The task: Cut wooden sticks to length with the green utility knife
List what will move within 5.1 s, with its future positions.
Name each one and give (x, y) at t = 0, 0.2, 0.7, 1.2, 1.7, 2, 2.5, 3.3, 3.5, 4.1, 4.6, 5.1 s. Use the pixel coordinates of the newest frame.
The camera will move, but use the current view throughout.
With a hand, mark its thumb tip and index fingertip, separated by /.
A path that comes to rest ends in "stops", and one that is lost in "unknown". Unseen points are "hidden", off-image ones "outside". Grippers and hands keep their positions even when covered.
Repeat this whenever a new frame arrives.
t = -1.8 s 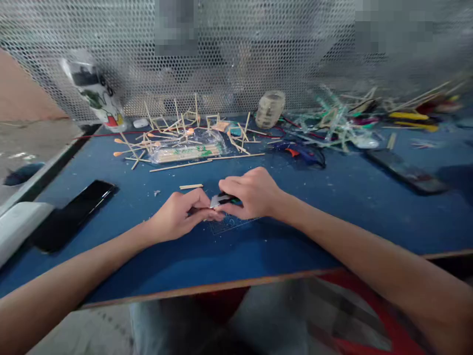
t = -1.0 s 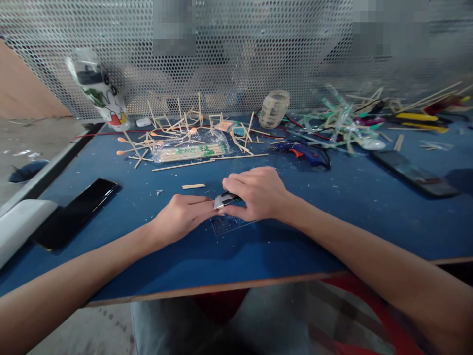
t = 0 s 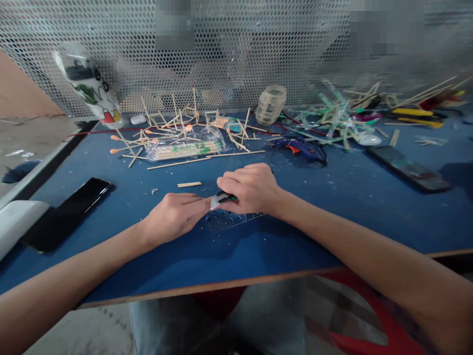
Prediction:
green utility knife: (228, 198) (227, 195) (226, 198) (229, 201) (228, 194) (227, 196) (227, 196) (238, 202) (237, 206) (244, 203) (239, 204) (239, 205)
short wooden stick: (211, 208) (210, 207) (209, 206) (213, 199) (211, 204) (210, 205) (210, 204) (206, 197) (206, 198) (217, 201) (219, 211) (219, 212)
left hand: (208, 208)/(211, 211) (212, 209)/(207, 217) (211, 210)/(203, 220) (209, 204)/(213, 203) (210, 209)/(211, 214) (208, 209)/(207, 217) (209, 209)/(203, 220) (211, 203)/(207, 201) (211, 202)/(208, 199) (206, 205)/(208, 205) (212, 220)/(209, 216) (212, 230)/(214, 212)
right hand: (211, 207)/(218, 186) (210, 210)/(217, 183) (211, 211)/(217, 187) (213, 202)/(223, 191) (210, 210)/(220, 188) (210, 210)/(221, 189) (210, 208)/(221, 187) (217, 213)/(219, 196) (218, 206)/(220, 201) (236, 201)/(233, 204) (232, 209)/(230, 209) (232, 208)/(230, 209)

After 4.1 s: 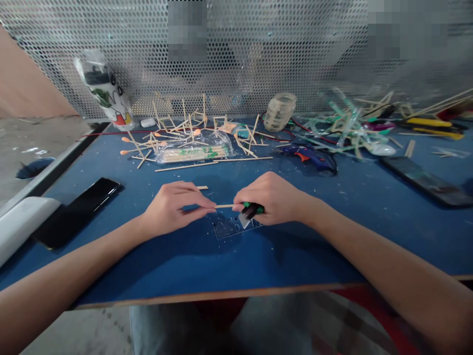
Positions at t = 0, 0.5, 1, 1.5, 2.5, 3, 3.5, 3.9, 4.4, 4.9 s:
green utility knife: (252, 210) (246, 211) (246, 211) (245, 211) (264, 154) (290, 159) (280, 260) (254, 250) stops
short wooden stick: (225, 206) (225, 216) (226, 217) stops
left hand: (214, 210)/(215, 210) (219, 225)/(215, 221) (218, 235)/(221, 217) (218, 235)/(220, 219) (217, 240)/(224, 217) (215, 242)/(225, 217) (215, 241)/(228, 219) (216, 240)/(226, 221) stops
right hand: (243, 207)/(240, 211) (239, 215)/(236, 215) (239, 214)/(237, 215) (238, 217)/(235, 215) (251, 163)/(253, 159) (282, 171)/(281, 153) (281, 271)/(267, 224) (259, 264)/(244, 223) stops

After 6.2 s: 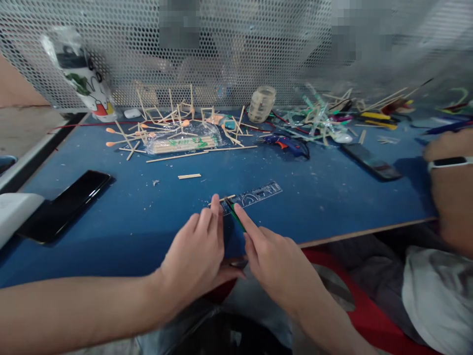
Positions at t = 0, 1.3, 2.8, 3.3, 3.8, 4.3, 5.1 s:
left hand: (238, 267)/(222, 207) (236, 262)/(226, 211) (228, 257)/(227, 209) (230, 257)/(226, 209) (224, 256)/(228, 209) stops

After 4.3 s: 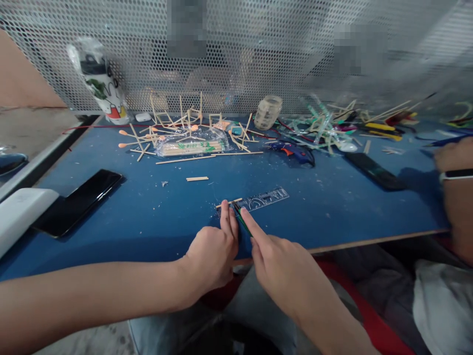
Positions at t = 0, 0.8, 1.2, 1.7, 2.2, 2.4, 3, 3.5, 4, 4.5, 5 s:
right hand: (260, 248)/(242, 211) (259, 243)/(241, 209) (256, 238)/(240, 207) (259, 243)/(242, 208) (258, 239)/(243, 208) (258, 239)/(243, 207) (259, 239)/(242, 207) (255, 233)/(242, 205) (256, 236)/(241, 205) (256, 240)/(241, 208) (259, 244)/(241, 208)

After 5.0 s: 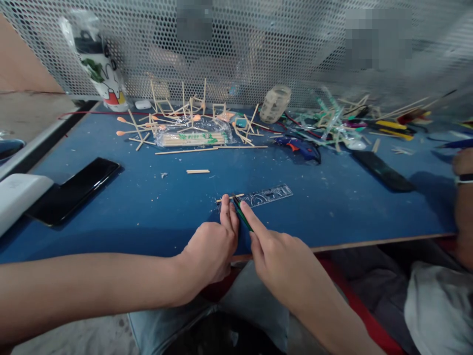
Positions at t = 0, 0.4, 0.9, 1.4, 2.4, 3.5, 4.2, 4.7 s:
green utility knife: (245, 220) (273, 211) (276, 201) (265, 196) (248, 199) (245, 203) stops
short wooden stick: (231, 197) (229, 196) (232, 196) (219, 198) (219, 214) stops
clear plastic ruler: (256, 198) (256, 198) (256, 198) (252, 198) (259, 164) stops
left hand: (227, 255)/(234, 209) (231, 261)/(234, 209) (224, 195)/(216, 188) (212, 192)/(208, 198) (217, 210)/(219, 214) (215, 210)/(213, 215) stops
right hand: (259, 241)/(242, 204) (273, 216)/(262, 189) (277, 199)/(263, 195) (267, 200)/(261, 192) (247, 198)/(247, 197) (246, 199)/(247, 197) (244, 199)/(253, 200) (244, 200)/(253, 198)

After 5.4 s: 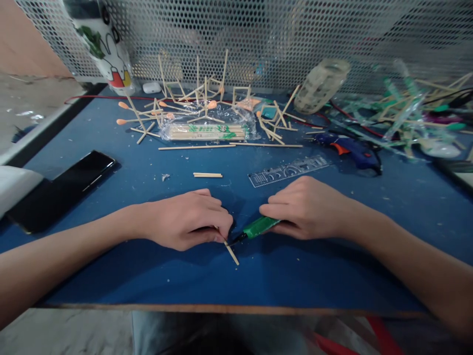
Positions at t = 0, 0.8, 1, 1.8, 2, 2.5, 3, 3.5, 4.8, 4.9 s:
green utility knife: (261, 226) (260, 227) (264, 226) (261, 226) (282, 211) (266, 225) (263, 229) (279, 204) (276, 194) (279, 194)
right hand: (261, 224)/(273, 219) (262, 223)/(275, 219) (263, 225)/(275, 219) (265, 224)/(271, 217) (277, 217)/(273, 207) (267, 224)/(269, 215) (263, 226)/(273, 222) (282, 200)/(266, 198) (237, 238)/(235, 236) (237, 237)/(234, 235)

